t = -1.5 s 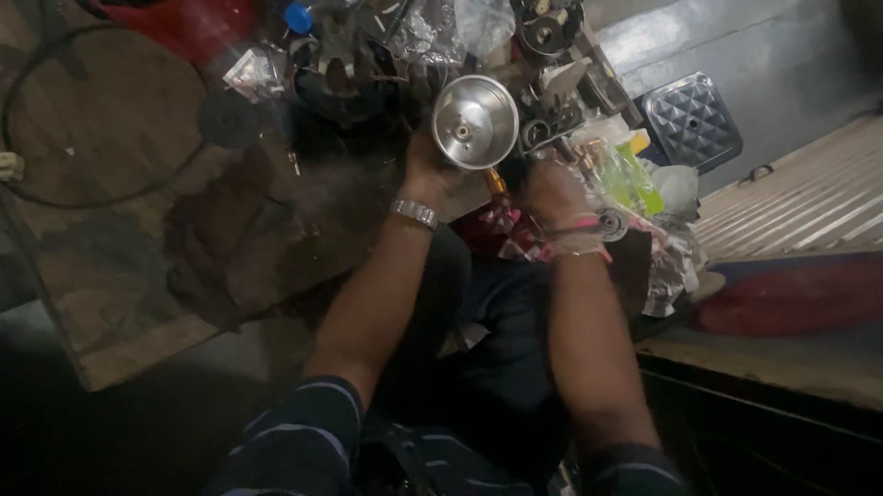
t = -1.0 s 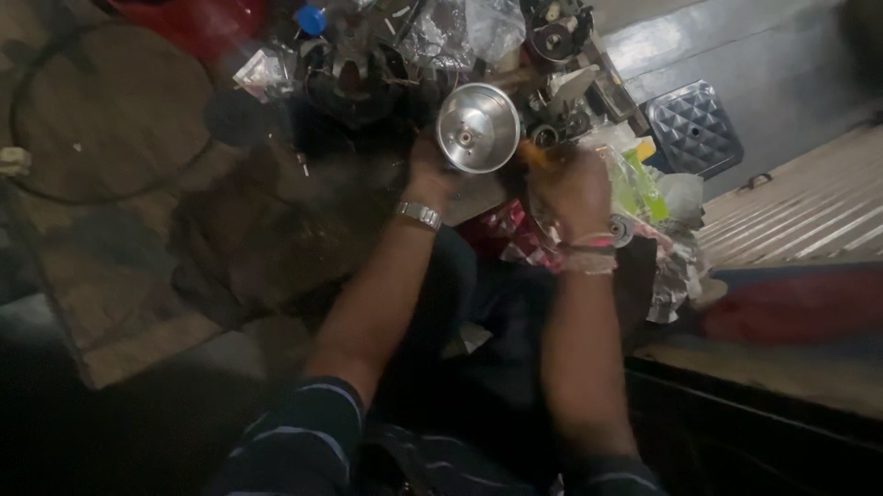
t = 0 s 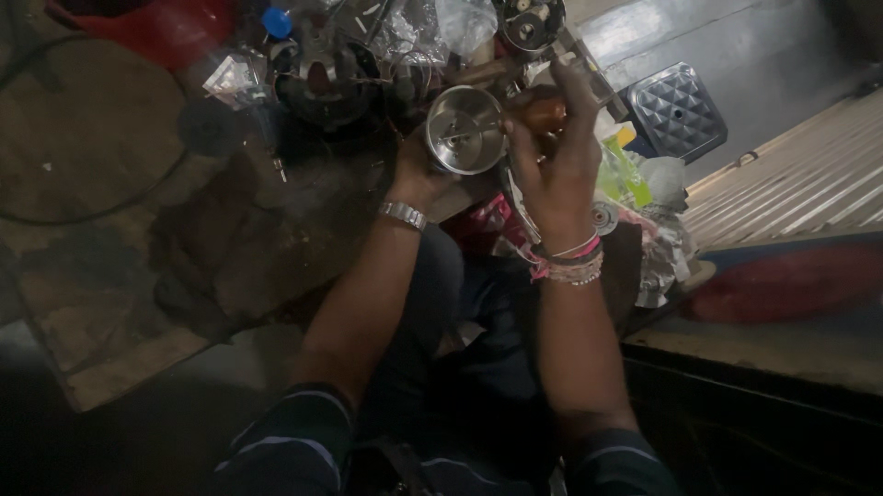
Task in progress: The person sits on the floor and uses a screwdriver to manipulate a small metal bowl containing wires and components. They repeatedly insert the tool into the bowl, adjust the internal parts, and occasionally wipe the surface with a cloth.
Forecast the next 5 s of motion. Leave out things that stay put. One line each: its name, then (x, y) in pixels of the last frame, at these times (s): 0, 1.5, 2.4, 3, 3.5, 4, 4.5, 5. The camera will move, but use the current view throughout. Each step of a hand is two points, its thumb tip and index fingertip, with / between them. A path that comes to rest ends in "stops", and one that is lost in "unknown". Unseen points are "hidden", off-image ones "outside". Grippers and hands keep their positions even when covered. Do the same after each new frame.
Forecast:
amber-handled screwdriver: (535, 113) (502, 99) (513, 104) (501, 99) (498, 104) (499, 106) (501, 111) (489, 112)
right hand: (514, 119)/(563, 62) (469, 106)/(483, 49) (484, 118)/(504, 54) (484, 121)/(505, 52) (474, 114)/(501, 53) (493, 127)/(504, 57) (487, 116)/(514, 51) (475, 122)/(497, 64)

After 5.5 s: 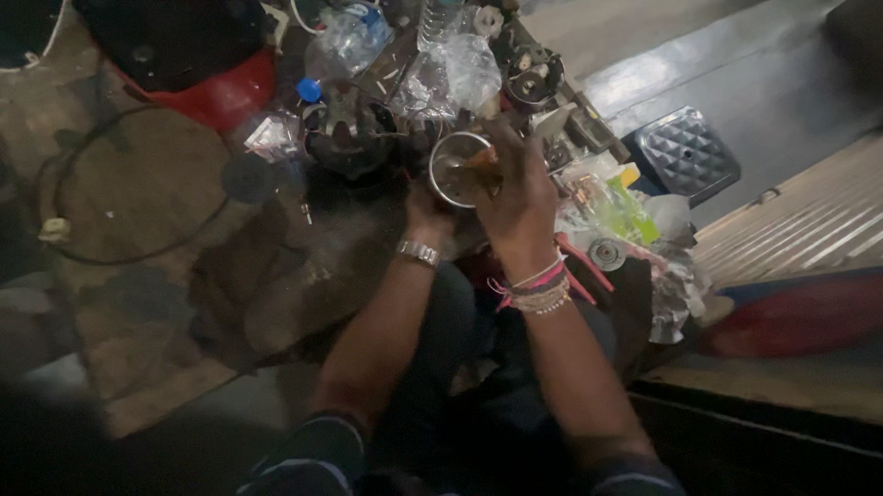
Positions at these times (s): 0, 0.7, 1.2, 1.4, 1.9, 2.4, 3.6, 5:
small steel mixer jar with blue base: (465, 171) (472, 172) (485, 176) (483, 180) (487, 177) (497, 157) (499, 146) (477, 190)
amber-handled screwdriver: (483, 161) (619, 156) (523, 154) (521, 157) (530, 156) (555, 144) (541, 163) (622, 196)
left hand: (421, 176)/(441, 162) (426, 159)/(447, 152) (444, 160)/(465, 155) (446, 158)/(468, 153) (444, 159)/(470, 155) (445, 157)/(469, 147) (463, 163)/(468, 143) (451, 251)/(434, 210)
right hand: (468, 171)/(505, 119) (579, 131)/(607, 112) (509, 167)/(524, 146) (510, 170)/(526, 153) (517, 170)/(535, 147) (534, 146)/(552, 137) (514, 174)/(529, 152) (586, 202)/(621, 188)

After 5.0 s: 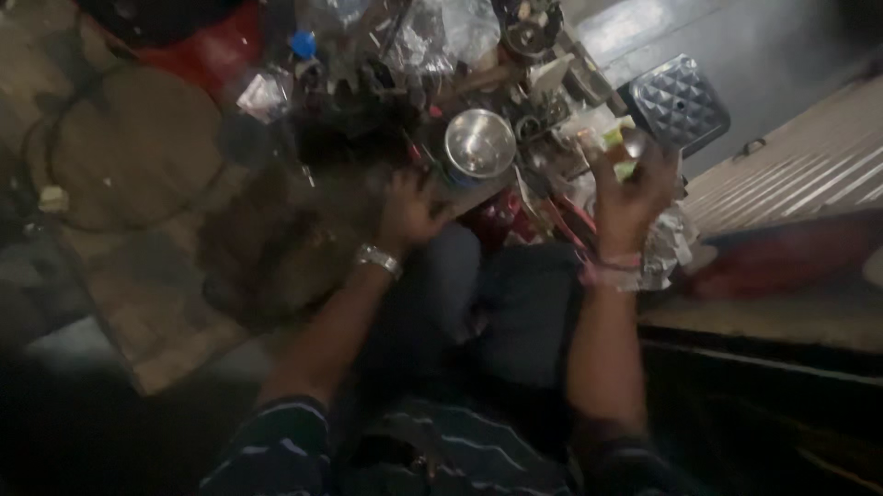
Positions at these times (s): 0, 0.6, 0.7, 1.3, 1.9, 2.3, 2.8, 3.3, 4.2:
small steel mixer jar with blue base: (479, 146) (479, 146) (479, 146) (479, 146) (494, 153) (447, 163) stops
amber-handled screwdriver: (628, 149) (576, 143) (554, 130) (545, 112) stops
dark-handled screwdriver: hidden hidden hidden hidden (489, 101) (489, 101) (489, 101) (486, 115) (511, 74)
left hand: (454, 209)/(436, 168) (455, 208)/(427, 161) (458, 205)/(438, 162) (447, 209)/(447, 179) (410, 175)/(412, 153) (447, 213)/(419, 159) (472, 197)/(436, 131) (468, 195)/(427, 127) (470, 202)/(436, 135)
right hand: (589, 156)/(624, 141) (567, 181)/(582, 162) (537, 170)/(551, 149) (498, 189)/(513, 143) (495, 187)/(499, 169) (464, 204)/(467, 177) (534, 149)/(544, 136) (492, 133)/(495, 111) (524, 83)/(509, 89)

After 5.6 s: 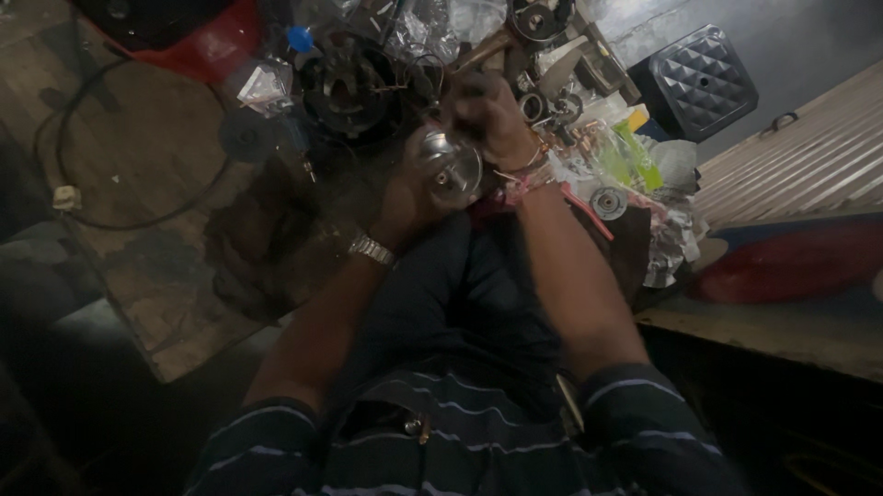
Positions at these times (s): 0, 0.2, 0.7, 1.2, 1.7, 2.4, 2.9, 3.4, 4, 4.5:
left hand: (470, 198)/(448, 137) (472, 198)/(454, 147) (470, 201)/(458, 151) (468, 203)/(457, 154) (471, 202)/(466, 147) (468, 204)/(454, 151) stops
right hand: (454, 103)/(454, 94) (493, 77)/(478, 71) (476, 103)/(459, 103) (480, 105)/(462, 120) (472, 115)/(453, 129) (464, 106)/(449, 127) (466, 110)/(448, 126) (469, 108)/(449, 131) (471, 100)/(450, 125) (467, 115)/(451, 135)

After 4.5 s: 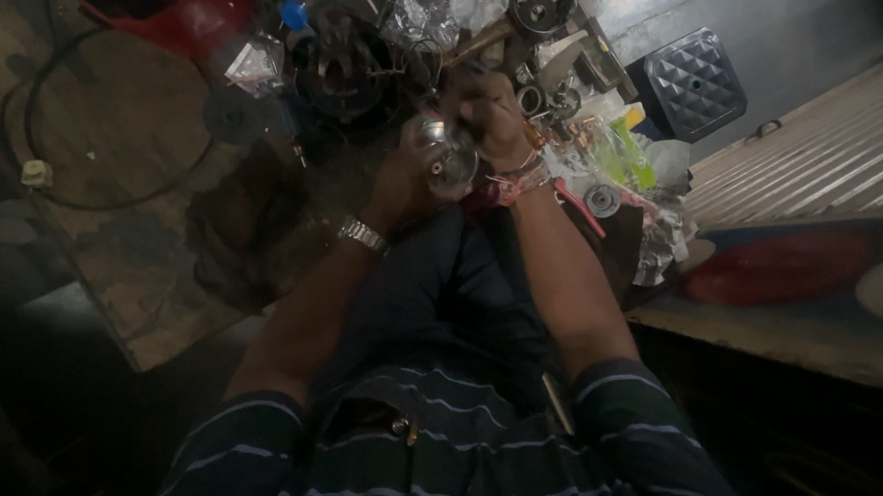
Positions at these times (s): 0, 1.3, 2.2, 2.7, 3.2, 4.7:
dark-handled screwdriver: (466, 117) (481, 121) (449, 130) (443, 106) (450, 106) (456, 111)
left hand: (466, 191)/(455, 144) (465, 193)/(454, 149) (457, 165)/(451, 143) (447, 164)/(446, 151) (459, 155)/(458, 132) (458, 162)/(463, 137)
right hand: (468, 103)/(449, 123) (484, 120)/(468, 122) (459, 113)/(459, 82) (452, 260)/(459, 231) (448, 258)/(453, 251) (440, 159)/(481, 82)

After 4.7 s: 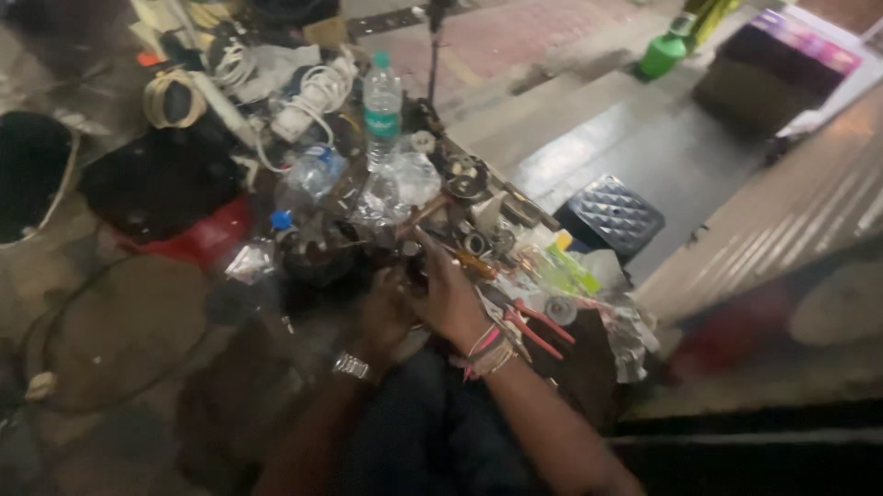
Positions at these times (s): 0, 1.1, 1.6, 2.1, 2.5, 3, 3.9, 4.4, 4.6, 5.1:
small steel mixer jar with blue base: (411, 292) (421, 301) (411, 304) (413, 303) stops
right hand: (403, 294)/(422, 231) (420, 270)/(414, 230) (420, 274)/(422, 233) (419, 274)/(423, 232) (420, 276)/(423, 231) (422, 271)/(426, 230) (428, 275)/(416, 233) (423, 272)/(420, 235) (427, 276)/(416, 246) (434, 273)/(417, 252)

